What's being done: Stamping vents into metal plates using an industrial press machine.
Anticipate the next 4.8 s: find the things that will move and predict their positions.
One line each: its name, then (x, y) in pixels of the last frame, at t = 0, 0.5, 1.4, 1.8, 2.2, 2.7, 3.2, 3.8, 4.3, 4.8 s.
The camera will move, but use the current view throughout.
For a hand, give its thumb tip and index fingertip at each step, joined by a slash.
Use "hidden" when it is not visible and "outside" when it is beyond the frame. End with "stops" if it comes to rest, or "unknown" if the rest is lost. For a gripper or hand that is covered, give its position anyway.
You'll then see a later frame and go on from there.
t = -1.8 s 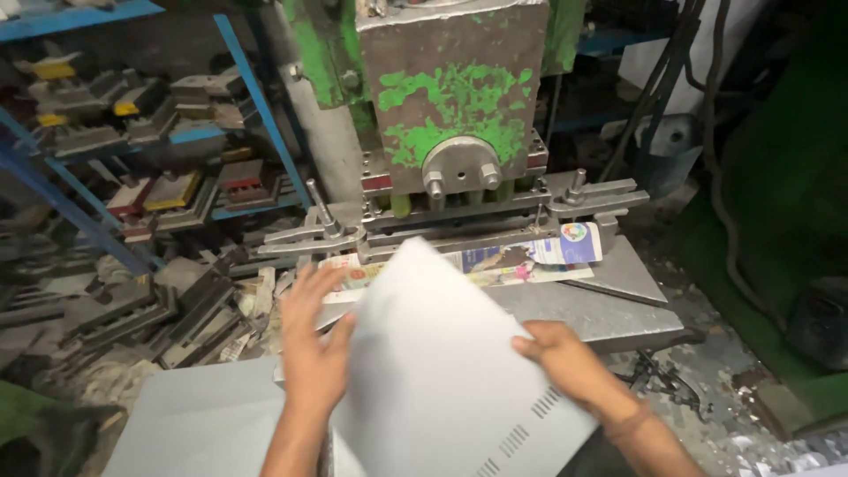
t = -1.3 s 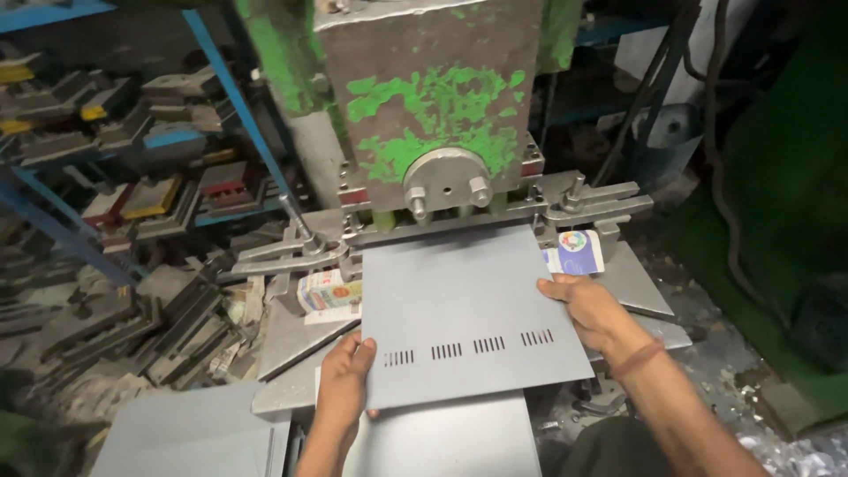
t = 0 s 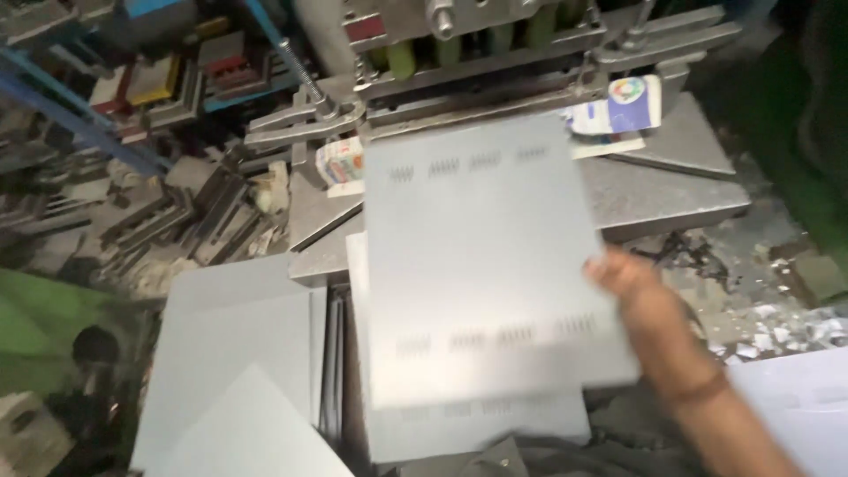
grey metal plate: (488, 258) (508, 271) (508, 271) (508, 271) (508, 271) (508, 271) (508, 271) (508, 271) (508, 271) hidden
grey metal plate: hidden (355, 316) (533, 112) (518, 129) (468, 314) (506, 194) (511, 118) (485, 184) (446, 270) (424, 324)
grey metal plate: hidden hidden hidden hidden (234, 323) (234, 323) (234, 323) (234, 323) (254, 430) (255, 431)
right hand: (587, 271)/(576, 260) (541, 291)/(508, 302) (583, 148)/(575, 153) (589, 163)/(585, 168) (511, 248)/(512, 163) (598, 193)/(582, 200) (581, 137)/(568, 140) (571, 144)/(570, 147) (583, 260)/(576, 270) (445, 366)/(434, 354)

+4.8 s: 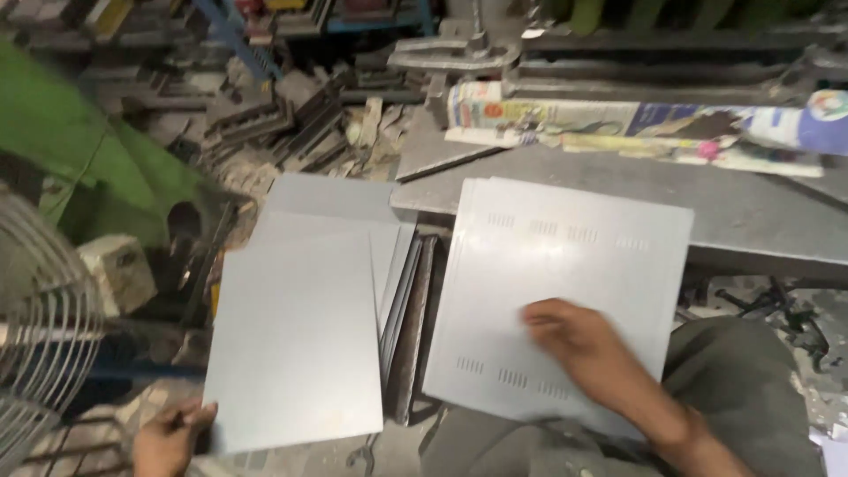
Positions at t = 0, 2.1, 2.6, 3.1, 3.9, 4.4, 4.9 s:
grey metal plate: (298, 338) (419, 285) (655, 185) (656, 160) (665, 154) (599, 213) (611, 284)
left hand: (210, 413)/(205, 410) (352, 379)/(335, 348) (539, 205)/(550, 193) (538, 153)/(545, 152) (540, 150)/(547, 148) (475, 212)/(485, 205) (543, 162)/(563, 139)
right hand: (533, 338)/(519, 323) (578, 369)/(569, 343) (789, 248)/(753, 242) (758, 189)/(751, 183) (763, 164)/(755, 159) (722, 266)/(783, 209) (676, 246)/(680, 252)

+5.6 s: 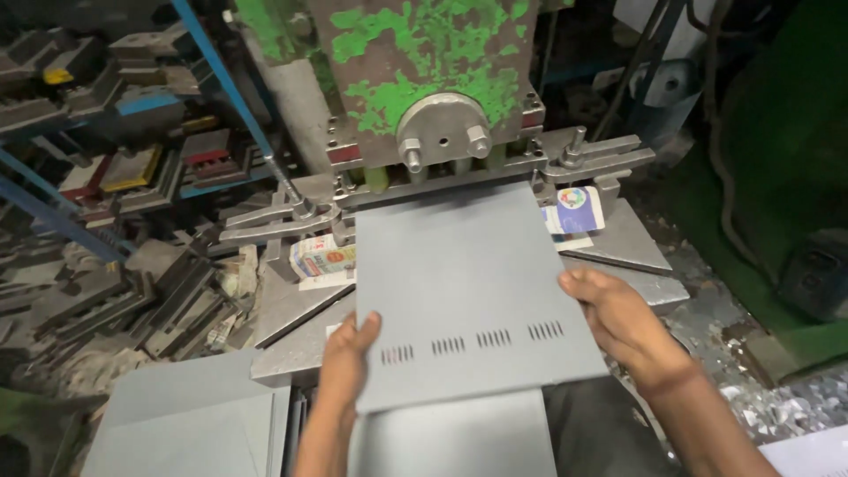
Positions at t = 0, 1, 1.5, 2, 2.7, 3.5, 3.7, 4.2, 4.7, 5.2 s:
grey metal plate: (466, 294) (473, 271) (440, 418) (481, 399) stops
grey metal plate: (179, 444) (179, 444) (251, 424) (325, 404) (471, 272) (472, 269) (466, 286) (426, 419) (465, 275) (468, 268)
left hand: (374, 317)/(364, 308) (292, 317)/(293, 298) unknown
right hand: (568, 278)/(562, 289) (545, 246)/(535, 242) (551, 419)/(552, 382) (490, 391)/(468, 387) (548, 248)/(547, 248) (557, 252)/(558, 252) (554, 308)/(554, 314) (485, 348)/(478, 350) (552, 255)/(545, 259) (542, 236)/(535, 235)

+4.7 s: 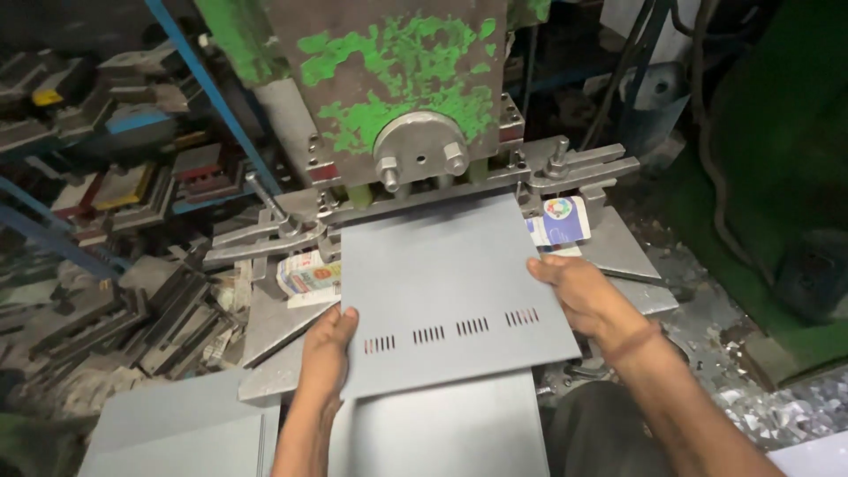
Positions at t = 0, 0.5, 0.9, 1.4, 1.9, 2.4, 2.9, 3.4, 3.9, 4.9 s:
grey metal plate: (450, 291) (454, 283) (477, 275) (438, 370) outside stops
grey metal plate: (172, 453) (172, 453) (172, 453) (240, 462) (341, 476) (471, 351) (455, 339) (452, 295) (449, 293) (409, 380)
left hand: (354, 319)/(366, 308) (358, 296)/(369, 292) (248, 353)/(226, 321) unknown
right hand: (538, 268)/(531, 272) (528, 248)/(521, 247) (552, 246)/(550, 243) (536, 382)/(521, 378) outside/(344, 455) (548, 342)/(560, 332) (541, 316)/(518, 302) (525, 264)/(519, 260) (518, 250)/(519, 252) (542, 352)/(542, 322)

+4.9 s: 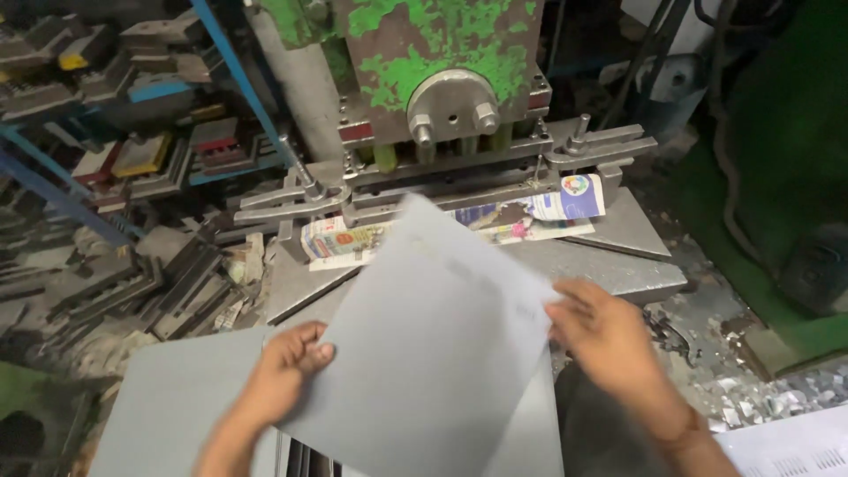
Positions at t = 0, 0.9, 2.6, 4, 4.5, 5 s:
grey metal plate: (417, 351) (458, 268) (454, 405) stops
grey metal plate: (179, 417) (179, 417) outside (466, 262) (462, 282) (421, 359)
left hand: (332, 347)/(343, 347) (369, 279)/(385, 279) outside (378, 235)/(385, 237) (377, 309)/(375, 289) (340, 290)/(356, 264)
right hand: (554, 318)/(554, 290) (536, 215)/(532, 222) (504, 406)/(497, 395) (543, 231)/(550, 232) (553, 307)/(558, 312) (473, 333)/(474, 321)

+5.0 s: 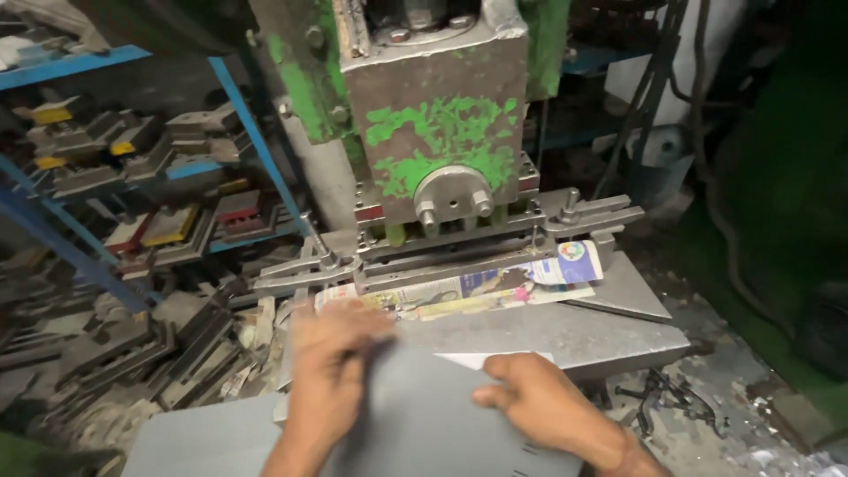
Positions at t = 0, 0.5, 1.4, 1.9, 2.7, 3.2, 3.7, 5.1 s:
grey metal plate: (437, 424) (474, 339) (478, 331) (479, 402) (476, 448) stops
grey metal plate: (199, 450) (199, 450) (199, 450) (199, 450) (464, 336) (476, 320) (477, 312) (480, 341)
left hand: (363, 356)/(377, 331) (380, 354)/(398, 360) (285, 352)/(294, 349) unknown
right hand: (487, 398)/(489, 385) (553, 306)/(542, 312) (552, 289)/(546, 291) (573, 425)/(569, 404) (554, 336)/(542, 335) (548, 302)/(548, 289) (546, 294)/(536, 284) (557, 305)/(546, 314)

